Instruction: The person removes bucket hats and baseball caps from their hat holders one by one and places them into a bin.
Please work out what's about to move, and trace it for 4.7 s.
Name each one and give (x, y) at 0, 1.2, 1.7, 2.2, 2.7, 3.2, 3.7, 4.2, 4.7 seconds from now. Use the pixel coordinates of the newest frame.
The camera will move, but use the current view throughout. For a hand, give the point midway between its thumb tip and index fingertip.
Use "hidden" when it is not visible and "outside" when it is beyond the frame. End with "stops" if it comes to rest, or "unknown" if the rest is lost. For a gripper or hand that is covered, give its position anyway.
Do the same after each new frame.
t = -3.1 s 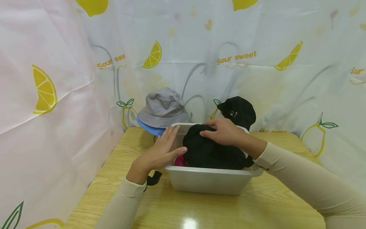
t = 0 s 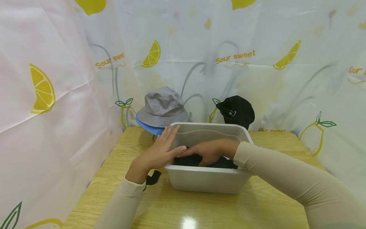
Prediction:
right hand: (186, 164) (185, 163) (190, 156) (193, 145) (201, 128) (214, 110) (227, 101) (232, 99) (233, 99)

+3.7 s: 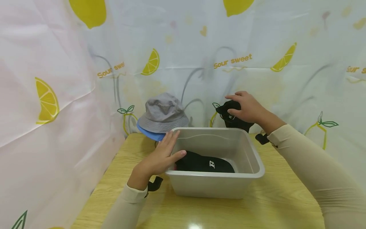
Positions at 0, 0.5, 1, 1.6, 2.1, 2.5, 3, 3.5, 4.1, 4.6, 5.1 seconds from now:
black baseball cap with metal buckle: (234, 115) (234, 115) (234, 115) (234, 115) (234, 115) (235, 113) (234, 113) (234, 113) (236, 112) (238, 110) (241, 109)
right hand: (225, 104) (230, 102) (232, 102) (235, 101) (237, 102) (238, 103) (239, 104) (240, 105) (243, 103) (245, 99) (247, 96)

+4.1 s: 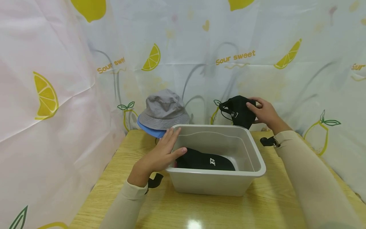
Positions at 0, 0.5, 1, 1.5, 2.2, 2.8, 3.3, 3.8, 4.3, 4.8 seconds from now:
black baseball cap with metal buckle: (240, 110) (242, 108) (245, 107) (247, 105) (245, 105) (250, 101) (254, 98) (256, 96) (257, 94) (263, 91)
right hand: (245, 101) (247, 96) (249, 94) (253, 92) (252, 91) (259, 86) (263, 81) (265, 78) (267, 75) (273, 70)

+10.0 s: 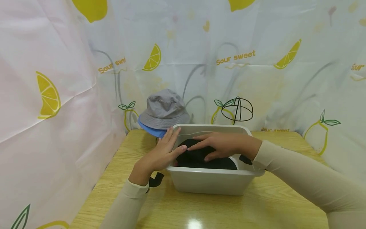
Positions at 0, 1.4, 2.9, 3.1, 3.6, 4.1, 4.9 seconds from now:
right hand: (194, 156) (189, 165) (217, 138) (221, 134) (233, 132) (240, 135) (237, 142)

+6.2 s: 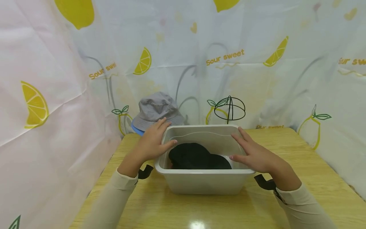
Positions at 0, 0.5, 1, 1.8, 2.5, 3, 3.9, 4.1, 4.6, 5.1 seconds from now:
gray bucket hat: (158, 111) (158, 111) (158, 111) (158, 111) (163, 112) (160, 114) (161, 113) (161, 111) (161, 106) (162, 102)
left hand: (170, 132) (166, 122) (164, 109) (165, 104) (162, 103) (162, 105) (160, 107) (160, 103) (158, 97) (160, 91)

